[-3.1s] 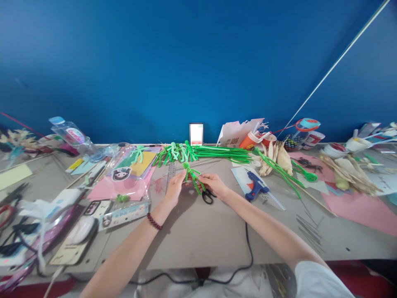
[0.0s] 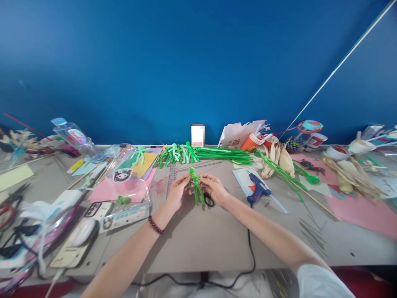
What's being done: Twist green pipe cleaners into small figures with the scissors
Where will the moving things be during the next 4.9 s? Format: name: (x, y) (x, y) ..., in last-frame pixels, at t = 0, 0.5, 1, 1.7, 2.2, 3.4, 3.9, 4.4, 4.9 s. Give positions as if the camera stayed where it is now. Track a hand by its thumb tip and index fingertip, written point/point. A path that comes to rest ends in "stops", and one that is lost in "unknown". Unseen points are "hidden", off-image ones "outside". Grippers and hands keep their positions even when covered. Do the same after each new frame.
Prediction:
light green pipe cleaner figure: (195, 183) (195, 183) (194, 181) (195, 177) (195, 181) (197, 183) (200, 180) (205, 180) (203, 181)
left hand: (201, 178)/(201, 176) (200, 178)/(198, 174) (192, 175)/(197, 176) (203, 180)/(203, 177) (204, 180)/(204, 178) (208, 183)/(207, 182) (204, 180)/(209, 183) (209, 183)/(213, 188) (204, 184)/(207, 182)
right hand: (210, 179)/(208, 178) (210, 178)/(206, 174) (207, 180)/(208, 177) (209, 178)/(209, 174) (204, 187)/(204, 186) (211, 177)/(208, 172) (216, 170)/(213, 167) (214, 173)/(214, 172) (211, 176)/(213, 176)

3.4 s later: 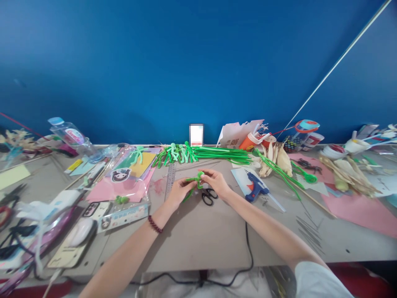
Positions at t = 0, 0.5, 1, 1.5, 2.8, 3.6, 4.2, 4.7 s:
light green pipe cleaner figure: (196, 182) (198, 180) (203, 180) (202, 181) (200, 165) (194, 173) (180, 151) (177, 152)
left hand: (206, 182)/(206, 182) (203, 179)/(208, 182) (208, 183)/(211, 187) (202, 183)/(206, 181) (202, 179)/(205, 182) (202, 179)/(203, 178) (208, 192)/(213, 188) (207, 192)/(213, 189)
right hand: (209, 176)/(207, 172) (214, 169)/(211, 166) (212, 172)/(212, 171) (210, 175)/(211, 176) (219, 166)/(217, 161) (207, 179)/(204, 178) (194, 154)/(195, 154) (190, 151)/(190, 152)

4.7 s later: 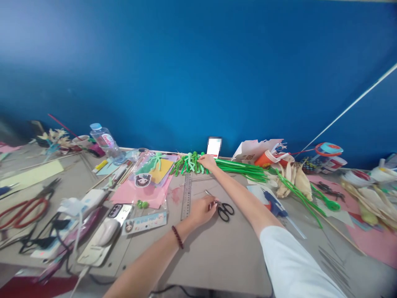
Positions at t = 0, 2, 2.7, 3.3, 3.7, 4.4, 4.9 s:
light green pipe cleaner figure: (195, 161) (205, 160) stops
black-handled scissors: (221, 208) (225, 209) (226, 204) (186, 181) stops
left hand: (223, 205)/(228, 202) (234, 226)/(236, 209) (235, 218)/(237, 209) (197, 186)/(196, 181) (216, 187)/(215, 184) (220, 192)/(223, 192) (219, 192)/(222, 193)
right hand: (206, 161)/(206, 163) outside (273, 295)/(251, 286) (262, 268)/(247, 267) (240, 187)/(235, 185) (245, 175)/(241, 174) (243, 176)/(240, 177)

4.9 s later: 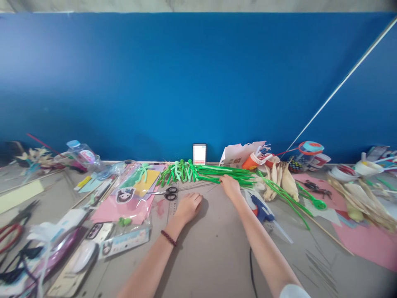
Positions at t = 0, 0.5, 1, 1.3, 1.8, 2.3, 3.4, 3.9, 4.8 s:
bright green pipe cleaner figure: hidden hidden hidden hidden hidden (173, 168) (178, 160) (188, 162) (209, 176)
long green pipe cleaner: hidden (224, 174) (224, 174) (221, 180) (221, 181) (220, 181) (220, 183) (217, 187) (217, 187)
left hand: (207, 201)/(210, 201) (210, 202)/(213, 199) (209, 201)/(211, 201) (203, 196)/(206, 195) (179, 171)/(177, 169) (183, 174)/(182, 171) (181, 170)/(182, 172) (193, 174)/(196, 175) (215, 178)/(217, 180)
right hand: (232, 182)/(229, 183) (228, 176)/(225, 176) (232, 177)/(228, 177) (233, 179)/(229, 176) (234, 179)/(231, 176) (233, 181)/(229, 179) (232, 183)/(228, 181) (226, 180)/(222, 176) (221, 174)/(219, 169)

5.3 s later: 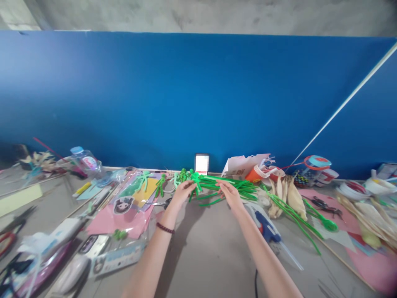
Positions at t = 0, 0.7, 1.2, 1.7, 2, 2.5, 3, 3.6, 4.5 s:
bright green pipe cleaner figure: (197, 182) (167, 182) (172, 184) stops
light green pipe cleaner figure: (161, 185) hidden hidden (159, 185) (169, 173) (206, 180) (218, 188) (219, 197) (207, 190)
left hand: (205, 183)/(204, 182) (178, 184)/(178, 180) (169, 187)/(165, 179) (170, 186)/(169, 179) (175, 177)/(173, 172) (211, 187)/(207, 181) (224, 200)/(218, 192) (226, 194)/(226, 194) (214, 184)/(213, 187)
right hand: (228, 183)/(224, 180) (225, 187)/(222, 186) (224, 188)/(221, 188) (222, 190)/(219, 190) (221, 191)/(218, 191) (225, 183)/(222, 179) (233, 179)/(226, 177) (228, 183)/(222, 178) (219, 196)/(218, 193)

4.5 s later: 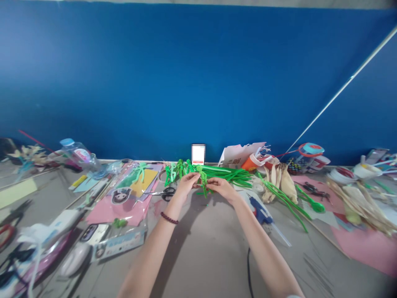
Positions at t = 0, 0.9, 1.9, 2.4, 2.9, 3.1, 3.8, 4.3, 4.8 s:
light green pipe cleaner figure: (203, 180) (185, 167) (181, 168) stops
long green pipe cleaner: (215, 189) (215, 189) (217, 187) (217, 186) (218, 176) (226, 170) (229, 172) (221, 180) (215, 181)
left hand: (209, 174)/(209, 176) (192, 168)/(189, 164) (211, 191)/(212, 188) (210, 193)/(211, 191) (205, 187)/(208, 182) (204, 187)/(205, 178) (217, 193)/(217, 185) (208, 186)/(210, 183) (207, 184)/(207, 192)
right hand: (215, 185)/(214, 183) (218, 177)/(217, 178) (226, 184)/(223, 181) (228, 186)/(222, 184) (231, 174)/(226, 173) (237, 169)/(232, 167) (242, 167)/(244, 166) (228, 178)/(230, 180) (228, 178)/(227, 180)

